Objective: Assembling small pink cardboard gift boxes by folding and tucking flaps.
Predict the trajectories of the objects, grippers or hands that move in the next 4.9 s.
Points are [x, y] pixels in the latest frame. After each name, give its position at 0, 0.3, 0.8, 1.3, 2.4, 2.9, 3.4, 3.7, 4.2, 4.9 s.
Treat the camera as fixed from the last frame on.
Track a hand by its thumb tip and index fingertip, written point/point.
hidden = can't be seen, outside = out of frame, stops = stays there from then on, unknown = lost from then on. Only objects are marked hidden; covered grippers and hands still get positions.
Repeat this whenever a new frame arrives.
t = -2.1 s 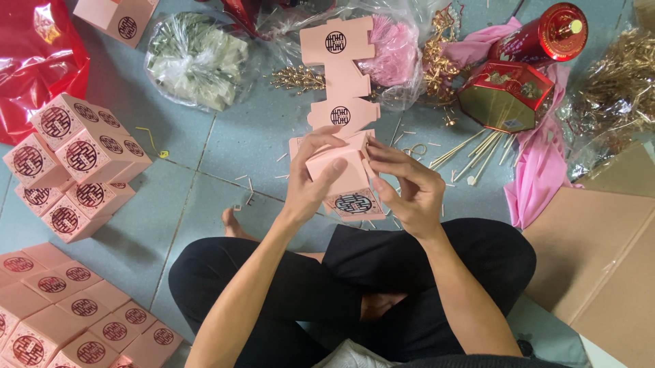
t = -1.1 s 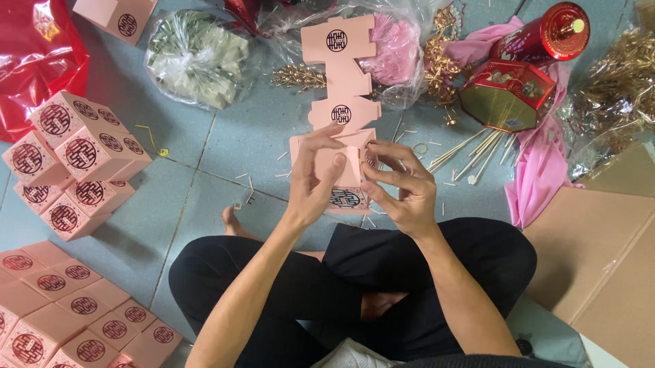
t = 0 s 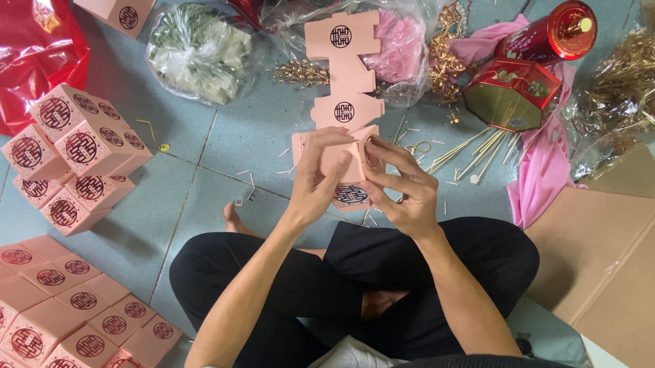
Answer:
pink cardboard gift box: [348, 168] [351, 165] [352, 167] [352, 172] [353, 146] [347, 160] [337, 169] [357, 160] [366, 188] [350, 207]
left hand: [348, 155]/[351, 141] [363, 173]/[362, 158] [369, 195]/[346, 166] [368, 205]/[353, 161] [319, 142]/[335, 120] [323, 142]/[332, 135] [316, 124]/[325, 141] [344, 150]/[347, 134] [355, 174]/[356, 169] [354, 168]/[359, 175]
right hand: [360, 183]/[361, 170] [368, 190]/[376, 159] [375, 197]/[384, 179] [374, 205]/[381, 179] [357, 174]/[381, 133] [345, 190]/[366, 136] [343, 210]/[353, 173] [350, 189]/[373, 158] [390, 152]/[405, 126] [368, 175]/[369, 154]

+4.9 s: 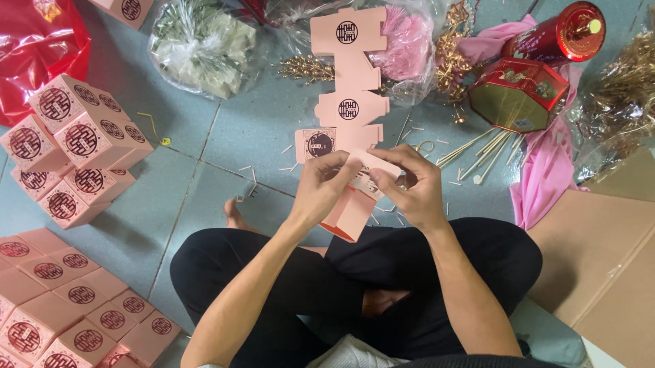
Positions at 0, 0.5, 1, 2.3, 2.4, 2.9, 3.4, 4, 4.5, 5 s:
pink cardboard gift box: [353, 204] [348, 207] [344, 209] [356, 217] [354, 216] [353, 211] [353, 200] [358, 198] [356, 174] [355, 154]
left hand: [358, 166]/[362, 173] [354, 166]/[364, 168] [359, 169]/[362, 169] [359, 164]/[361, 150] [353, 161]/[358, 147] [357, 169]/[360, 150] [357, 165]/[357, 164] [328, 181]/[336, 164] unknown
right hand: [371, 173]/[373, 152] [372, 170]/[369, 161] [370, 169]/[370, 155] [377, 162]/[380, 148] [378, 164]/[379, 155] [376, 170]/[379, 158] [374, 170]/[377, 158] [407, 176]/[408, 165] outside [553, 243]/[568, 248]

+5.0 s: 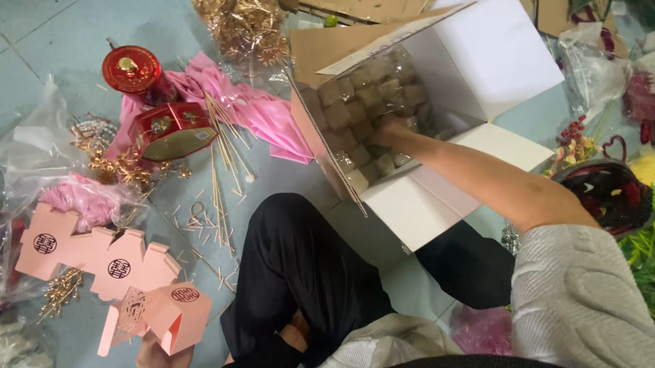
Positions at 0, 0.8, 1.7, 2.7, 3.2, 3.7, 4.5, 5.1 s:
pink cardboard gift box: [171, 315] [181, 315] [174, 319] [183, 324] [172, 337] [164, 326] [149, 338] [138, 339]
green wrapped square cake: hidden [393, 134] [218, 367] [227, 358] [201, 323] [185, 333] [160, 348] [143, 351]
left hand: [156, 331]/[159, 299] [162, 331]/[163, 310] [170, 332]/[155, 319] [167, 337]/[168, 319] [163, 366]/[145, 324] [168, 350]/[137, 322] [141, 354]/[129, 322] [122, 362]/[118, 333]
right hand: [367, 142]/[380, 128] [407, 127]/[403, 124] [226, 361]/[169, 342] [233, 347]/[187, 333] [189, 323]/[183, 300] [163, 325]/[168, 310] [157, 353]/[126, 345] [146, 344]/[121, 333]

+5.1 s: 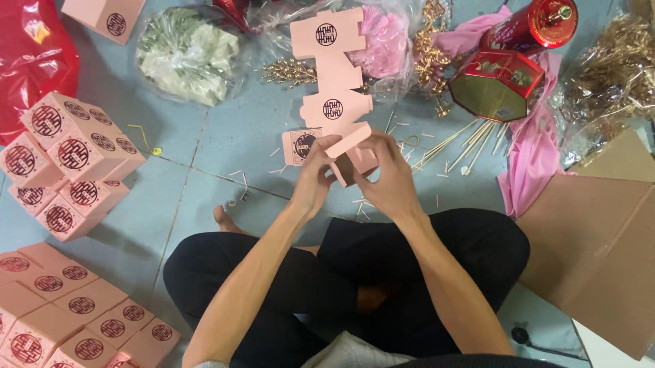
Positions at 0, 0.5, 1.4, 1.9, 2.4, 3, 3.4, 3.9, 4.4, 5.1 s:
pink cardboard gift box: [353, 159] [343, 155] [332, 162] [332, 163] [336, 162] [339, 163] [339, 162] [340, 161] [338, 162] [339, 145]
left hand: [332, 158]/[339, 136] [340, 176]/[337, 174] [341, 166]/[343, 161] [346, 169]/[348, 161] [347, 169]/[352, 161] [347, 171]/[348, 163] [350, 170]/[354, 162] [349, 166]/[348, 162] [351, 173]/[347, 172] [331, 145]/[319, 124]
right hand: [352, 169]/[361, 145] [360, 158]/[360, 155] [348, 162]/[355, 140] [350, 163]/[359, 143] [354, 162]/[367, 145] [361, 156]/[363, 146] [352, 160]/[355, 156] [349, 155]/[352, 155] [374, 145]/[380, 129] [351, 160]/[372, 121]

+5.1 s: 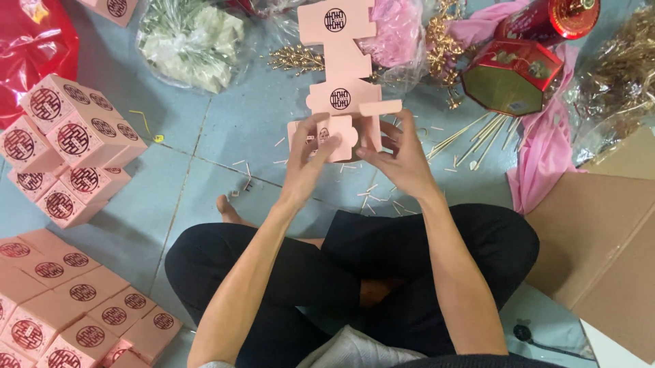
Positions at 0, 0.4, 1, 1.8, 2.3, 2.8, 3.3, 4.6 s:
pink cardboard gift box: [348, 137] [346, 138] [348, 149] [352, 149] [352, 154] [350, 156] [348, 155] [353, 149]
left hand: [339, 138]/[327, 114] [343, 135]/[330, 103] [342, 139]/[331, 123] [360, 165]/[343, 132] [354, 161]/[346, 131] [352, 165]/[345, 128] [339, 156]/[343, 124] [342, 149]/[346, 122]
right hand: [360, 154]/[383, 112] [360, 152]/[371, 128] [354, 168]/[357, 142] [352, 179]/[363, 132] [356, 181]/[360, 138] [364, 182]/[368, 154] [359, 188]/[374, 133] [364, 161]/[359, 151]

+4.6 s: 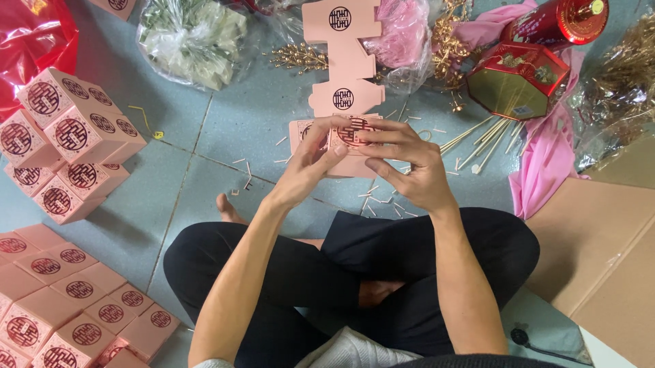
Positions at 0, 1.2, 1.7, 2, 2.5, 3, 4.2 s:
pink cardboard gift box: [353, 147] [352, 128] [75, 188] [88, 198] [79, 187] stops
left hand: [342, 148]/[347, 122] [336, 151]/[330, 123] [61, 216]/[71, 207] [68, 213]/[71, 214] [68, 198]/[72, 196] [335, 129]/[316, 101] [343, 90]/[349, 85]
right hand: [364, 160]/[360, 150] [362, 156]/[364, 149] [352, 178]/[358, 138] [355, 184]/[359, 146] [453, 248]/[461, 221] outside [410, 156]/[410, 144]

